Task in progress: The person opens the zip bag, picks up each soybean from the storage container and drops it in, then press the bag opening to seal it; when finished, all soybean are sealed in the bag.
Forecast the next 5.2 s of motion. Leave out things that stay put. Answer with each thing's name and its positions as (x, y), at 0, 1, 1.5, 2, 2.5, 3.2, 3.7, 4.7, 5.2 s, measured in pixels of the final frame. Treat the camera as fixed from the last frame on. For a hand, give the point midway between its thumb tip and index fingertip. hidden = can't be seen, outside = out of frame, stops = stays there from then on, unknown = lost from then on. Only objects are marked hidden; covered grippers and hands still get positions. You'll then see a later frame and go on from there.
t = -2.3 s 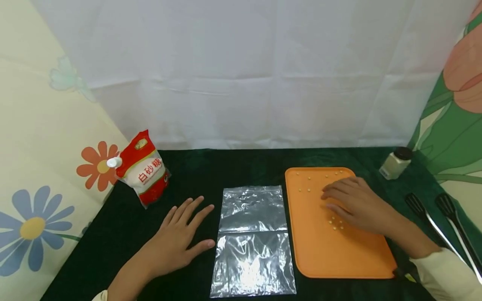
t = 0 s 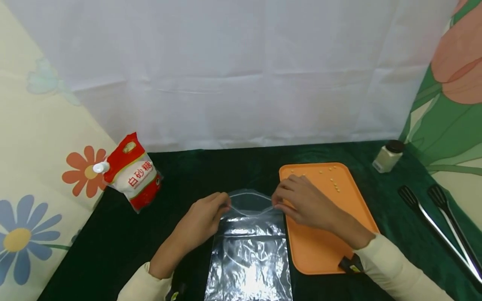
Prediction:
yellow soybean: (331, 179) (331, 179) (331, 180) (323, 168) (270, 198) (269, 209) stops
yellow soybean: (334, 183) (334, 183) (334, 183) (334, 183) (334, 183) (334, 183) (334, 183) (331, 184) (311, 181)
right hand: (260, 203) (313, 175) (313, 177) (307, 168) (258, 195) (287, 168) (318, 178) (315, 182) (316, 185)

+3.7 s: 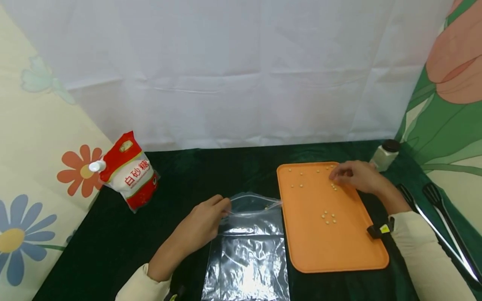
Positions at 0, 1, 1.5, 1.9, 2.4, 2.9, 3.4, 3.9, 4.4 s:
yellow soybean: (331, 185) (328, 183) (308, 180) (302, 174) stops
yellow soybean: (333, 187) (333, 187) (333, 187) (329, 188) (274, 192) (264, 209) stops
yellow soybean: (335, 190) (335, 190) (335, 190) (335, 190) (335, 190) (335, 190) (335, 190) (337, 190) (324, 180)
right hand: (315, 177) (312, 181) (313, 184) (310, 186) (262, 190) (258, 189) (317, 187) (320, 189) (307, 182)

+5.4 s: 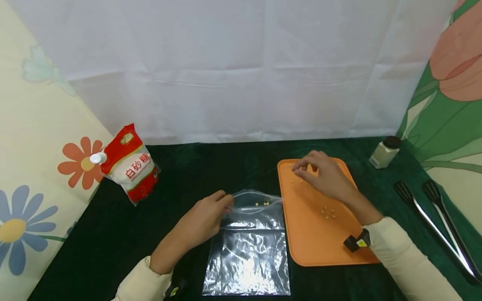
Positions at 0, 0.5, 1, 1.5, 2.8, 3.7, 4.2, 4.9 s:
yellow soybean: (301, 181) (301, 181) (302, 183) (292, 181) (262, 204) (262, 204) (262, 204) hidden
yellow soybean: (325, 207) (325, 207) (325, 207) (325, 207) (325, 207) (324, 205) (279, 195) (258, 205)
right hand: (278, 174) (285, 180) (285, 181) (277, 181) (296, 193) (306, 204) (267, 194) (279, 186)

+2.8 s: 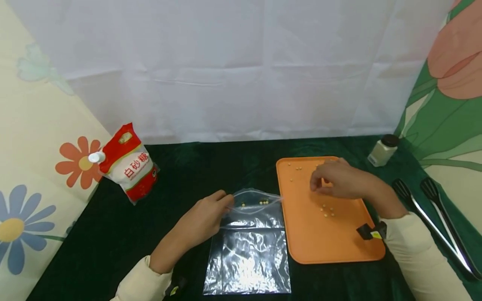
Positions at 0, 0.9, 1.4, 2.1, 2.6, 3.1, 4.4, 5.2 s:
yellow soybean: (324, 206) (323, 203) (278, 194) (257, 204) hidden hidden hidden hidden
yellow soybean: (331, 209) (331, 209) (331, 209) (331, 209) (337, 210) (322, 203) hidden hidden
right hand: (295, 191) (305, 202) (266, 193) (278, 185) (320, 210) (306, 203) (267, 191) (304, 210)

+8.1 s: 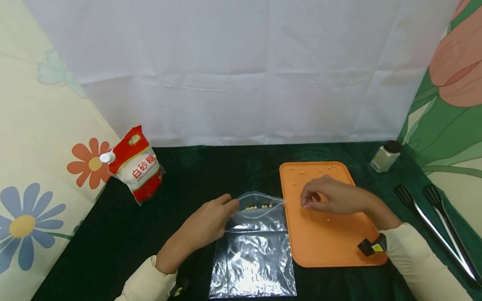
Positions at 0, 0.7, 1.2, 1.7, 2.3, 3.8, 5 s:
yellow soybean: (328, 219) (328, 219) (328, 219) (328, 217) (289, 208) hidden hidden
yellow soybean: (320, 170) (320, 170) (320, 170) (320, 170) (320, 170) (320, 170) (284, 183)
right hand: (288, 204) (262, 195) (302, 211) (311, 215) (275, 208) (303, 167) (270, 183)

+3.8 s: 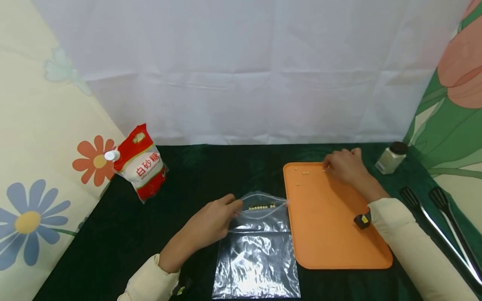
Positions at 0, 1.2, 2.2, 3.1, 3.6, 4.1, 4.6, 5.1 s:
yellow soybean: (325, 171) (288, 184) hidden hidden hidden hidden hidden hidden
yellow soybean: (297, 184) (297, 184) (297, 184) (298, 186) (292, 180) (271, 205) hidden hidden
right hand: (307, 168) (273, 183) (285, 177) (280, 186) (277, 180) (261, 194) (290, 168) (290, 172)

